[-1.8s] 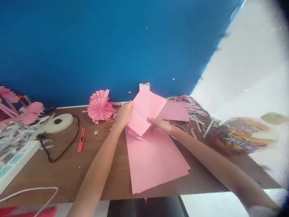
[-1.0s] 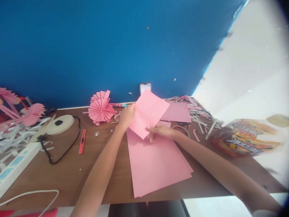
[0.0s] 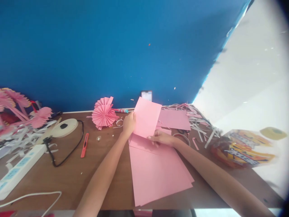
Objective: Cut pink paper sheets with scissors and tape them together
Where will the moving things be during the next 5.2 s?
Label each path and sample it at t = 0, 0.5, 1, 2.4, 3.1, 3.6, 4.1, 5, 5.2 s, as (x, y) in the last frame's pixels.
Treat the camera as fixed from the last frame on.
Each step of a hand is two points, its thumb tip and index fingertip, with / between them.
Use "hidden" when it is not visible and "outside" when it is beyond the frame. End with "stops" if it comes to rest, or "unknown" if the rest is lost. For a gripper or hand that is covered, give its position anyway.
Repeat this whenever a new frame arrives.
creased pink paper sheet: (147, 118) (141, 119) (140, 120) (142, 124) (153, 130) (150, 132) (146, 130) (139, 130) (138, 130)
left hand: (134, 113)/(135, 116) (131, 113)/(132, 117) (130, 113)/(131, 117) (133, 120)/(134, 125) (150, 114)/(147, 119) (143, 117)/(144, 120) (135, 117)/(135, 120) (126, 120)/(126, 121) (125, 121)/(124, 122)
right hand: (149, 138)/(153, 146) (146, 130)/(147, 142) (144, 130)/(145, 140) (151, 121)/(152, 127) (153, 117)/(159, 123) (148, 117)/(147, 119) (152, 116)/(153, 120) (183, 109)/(188, 108) (183, 113)/(188, 110)

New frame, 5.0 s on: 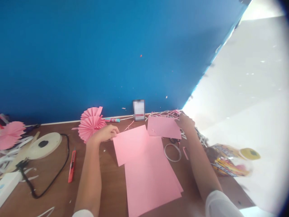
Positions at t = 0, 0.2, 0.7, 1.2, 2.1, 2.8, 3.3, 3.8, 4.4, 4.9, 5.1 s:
creased pink paper sheet: (133, 145) (132, 145) (131, 143) (133, 142) (134, 167) (137, 157) (139, 144) (136, 146) (136, 148) (140, 149) (141, 149)
small pink paper sheet: (164, 127) (164, 127) (162, 127) (167, 122) stops
black-handled scissors: hidden hidden hidden hidden (172, 135) (175, 135) (176, 121) (171, 123) (155, 125) (146, 124) (146, 126)
left hand: (118, 136)/(118, 136) (118, 136)/(116, 136) (118, 134)/(117, 135) (120, 132)/(120, 133) (134, 142)/(132, 143) (132, 136)/(132, 134) (132, 128)/(131, 128) (133, 128)/(129, 130) (137, 125)/(131, 128) (139, 130)/(143, 125) (136, 126)/(139, 128)
right hand: (175, 119)/(179, 117) (175, 122)/(179, 118) (174, 122)/(174, 122) (183, 113)/(182, 113) (176, 136)/(175, 130) (175, 136)/(174, 131) (177, 125)/(178, 117) (171, 123)/(171, 118) (152, 129)/(152, 122) (151, 128)/(146, 122) (151, 129)/(146, 123)

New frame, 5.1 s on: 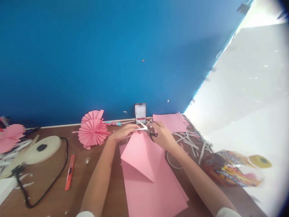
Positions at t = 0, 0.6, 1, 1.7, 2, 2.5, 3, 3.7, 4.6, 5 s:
creased pink paper sheet: (143, 154) (136, 155) (139, 153) (150, 147) (147, 139) (144, 136) (144, 139) (149, 141) (151, 146) (147, 134)
black-handled scissors: (148, 130) (148, 132) (151, 131) (155, 126) (160, 122) (158, 121) (150, 133) (159, 125) (165, 124) (172, 119)
left hand: (138, 130)/(141, 133) (139, 129)/(140, 131) (138, 128)/(137, 132) (123, 122)/(124, 118) (130, 124)/(134, 126) (144, 130)/(144, 123) (145, 133)/(147, 130) (123, 126)/(122, 129) (144, 126)/(141, 130) (138, 119)/(136, 123)
right hand: (153, 133)/(148, 127) (153, 137)/(147, 130) (155, 137)/(151, 131) (154, 133)/(154, 125) (157, 127)/(157, 120) (156, 125)/(157, 119) (145, 142)/(149, 130) (158, 131)/(157, 125) (164, 130)/(162, 125) (173, 123)/(171, 121)

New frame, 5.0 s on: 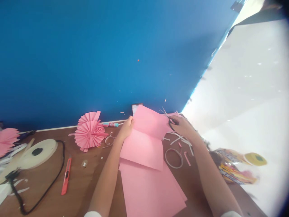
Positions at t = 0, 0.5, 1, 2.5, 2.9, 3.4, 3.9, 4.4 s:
creased pink paper sheet: (145, 135) (140, 132) (141, 131) (139, 133) stops
black-handled scissors: (169, 119) (177, 124) (180, 138) (169, 138) (167, 138) stops
left hand: (135, 120)/(133, 124) (123, 115)/(123, 120) (124, 115)/(124, 120) (129, 122)/(128, 116) stops
right hand: (170, 123)/(168, 121) (178, 129)/(178, 129) (180, 142)/(181, 144) (174, 145)/(170, 145) (170, 144)/(168, 145) stops

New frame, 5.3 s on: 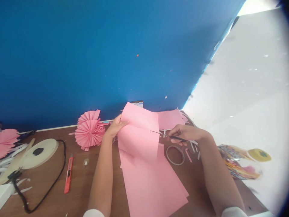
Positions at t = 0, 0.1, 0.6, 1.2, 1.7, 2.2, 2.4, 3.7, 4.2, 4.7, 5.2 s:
creased pink paper sheet: (140, 130) (139, 133) (140, 130) (142, 131) (143, 130) (142, 130) (142, 130) (144, 130) (144, 131) (146, 133) (145, 134)
left hand: (130, 122)/(130, 113) (130, 122)/(130, 113) (130, 121)/(128, 111) (133, 121)/(131, 110) (133, 121)/(132, 110) (133, 121)/(132, 110) (133, 121)/(132, 110) (136, 121)/(135, 111) (136, 121)/(135, 111) (138, 122)/(137, 111) (139, 122)/(139, 114)

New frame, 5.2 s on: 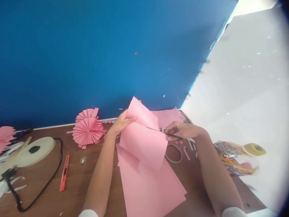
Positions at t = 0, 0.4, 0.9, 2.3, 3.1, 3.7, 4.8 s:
black-handled scissors: (165, 133) (165, 132) (166, 132) (165, 132) (163, 132) (162, 132) (159, 132)
left hand: (137, 119)/(137, 111) (137, 118)/(136, 109) (140, 119)/(139, 109) (141, 120)/(140, 109) (141, 119)/(140, 109) (140, 123)/(139, 109) (142, 125)/(141, 112)
right hand: (171, 140)/(171, 142) (171, 138)/(172, 141) (169, 139)/(167, 140) (169, 139)/(166, 140) (166, 138)/(165, 139) (166, 137)/(167, 140) (163, 137)/(161, 138)

